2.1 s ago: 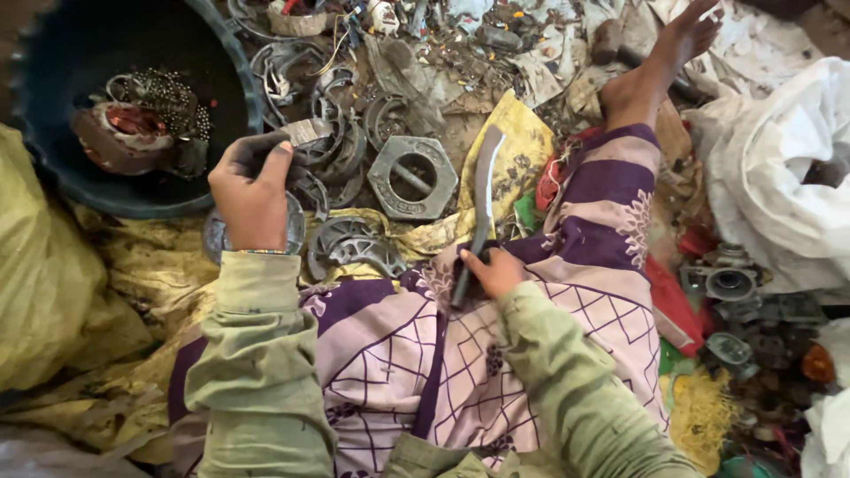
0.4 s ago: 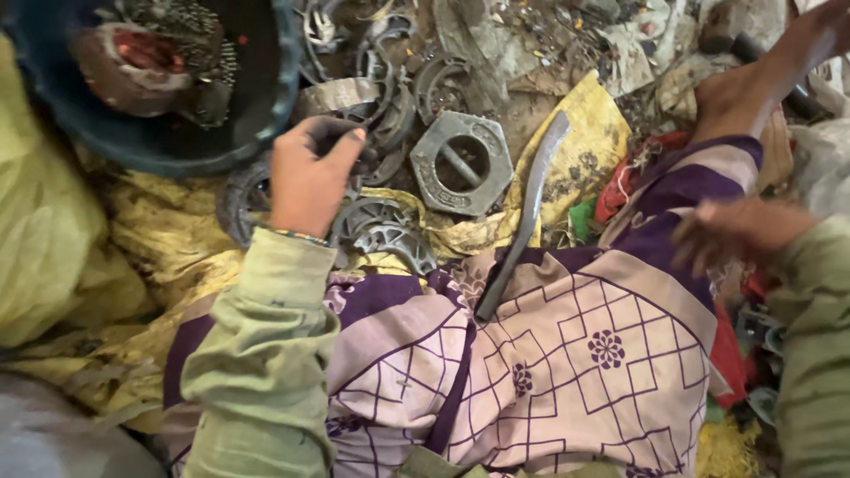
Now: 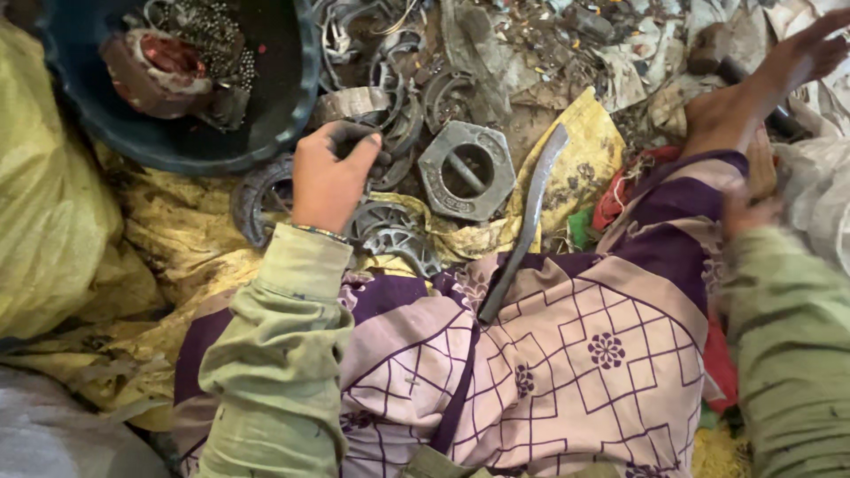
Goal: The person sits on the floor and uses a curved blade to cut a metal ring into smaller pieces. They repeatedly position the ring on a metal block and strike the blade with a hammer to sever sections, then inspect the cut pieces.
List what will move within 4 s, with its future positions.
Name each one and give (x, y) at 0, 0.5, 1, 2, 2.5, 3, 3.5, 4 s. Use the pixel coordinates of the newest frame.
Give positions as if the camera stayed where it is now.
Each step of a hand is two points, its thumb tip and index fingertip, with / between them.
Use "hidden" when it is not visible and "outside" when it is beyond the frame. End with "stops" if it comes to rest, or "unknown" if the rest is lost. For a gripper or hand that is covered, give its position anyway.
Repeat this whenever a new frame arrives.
curved metal brake shoe with tan lining: hidden hidden (584, 18) (497, 201) (500, 220) (492, 238) (493, 255) (492, 261)
left hand: (375, 139)/(377, 141) (393, 146)/(390, 146) (407, 148)/(405, 147) (462, 217)/(457, 169) (490, 250)/(487, 217) (484, 257)/(491, 227) (492, 247)/(481, 233) (479, 227)/(479, 237)

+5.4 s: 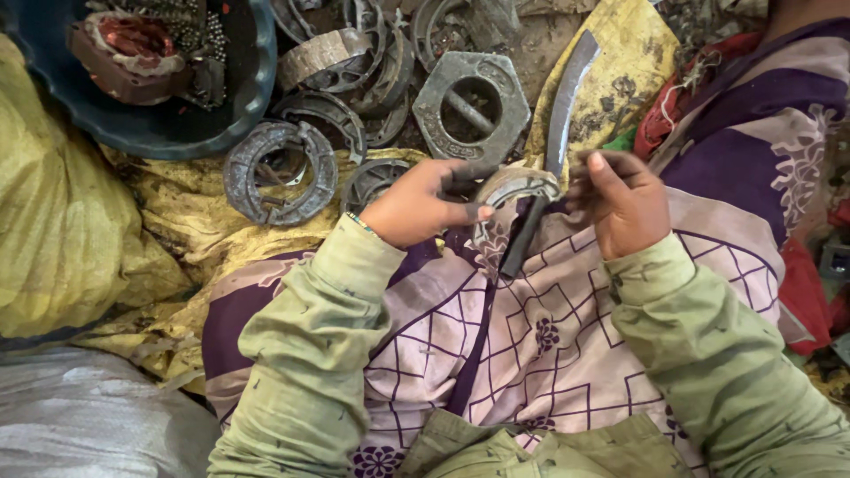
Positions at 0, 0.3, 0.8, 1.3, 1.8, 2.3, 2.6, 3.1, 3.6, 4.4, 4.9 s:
curved metal brake shoe with tan lining: (515, 185) (515, 197) (523, 189) (524, 190) (518, 190) (516, 187) (520, 187) (517, 204) (533, 177) (511, 221) (513, 192)
left hand: (486, 217)/(501, 175) (488, 226)/(507, 183) (486, 236)/(512, 173) (472, 230)/(506, 175) (460, 221)/(502, 173) (474, 216)/(503, 169) (485, 222)/(503, 177) (489, 256)/(519, 179) (506, 215)/(503, 173) (504, 225)/(504, 219) (480, 211)/(509, 190)
right hand: (596, 160)/(585, 154) (555, 192)/(539, 183) (578, 178)/(551, 176) (587, 182)/(557, 175) (599, 185)/(554, 177) (564, 188)/(542, 180) (569, 184)/(544, 183) (560, 191)/(536, 199) (583, 170)/(556, 188) (510, 247)/(508, 199) (531, 216)/(542, 160)

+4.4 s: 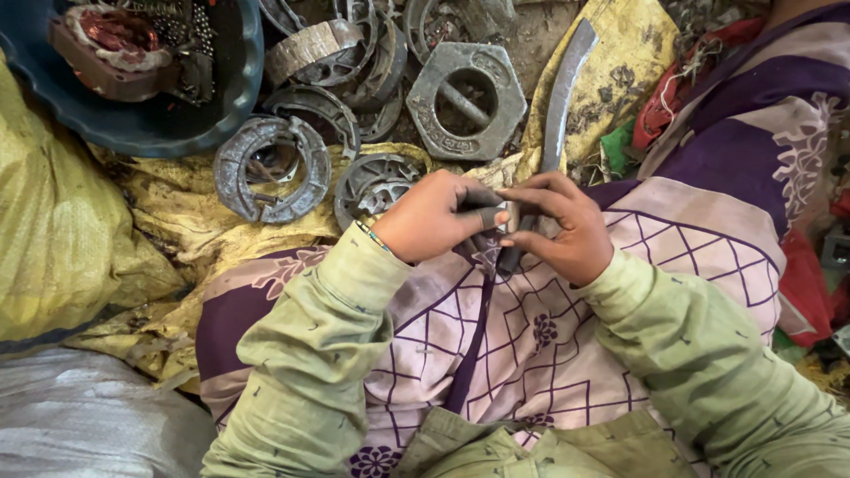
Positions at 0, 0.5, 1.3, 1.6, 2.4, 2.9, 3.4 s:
curved metal brake shoe with tan lining: (509, 215) (510, 186) (481, 100) (416, 46) (344, 64) (345, 75) (353, 100)
left hand: (502, 220)/(501, 214) (477, 206)/(506, 184) (463, 146)/(450, 105) (425, 97)/(400, 58) (369, 84)/(345, 53) (372, 85)/(349, 61) (376, 109)/(340, 80)
right hand: (508, 242)/(505, 193) (528, 211)/(539, 153) (553, 167)/(548, 170) (556, 211)/(552, 205) (647, 327)/(652, 246) (656, 323)/(762, 289) (658, 303)/(666, 261)

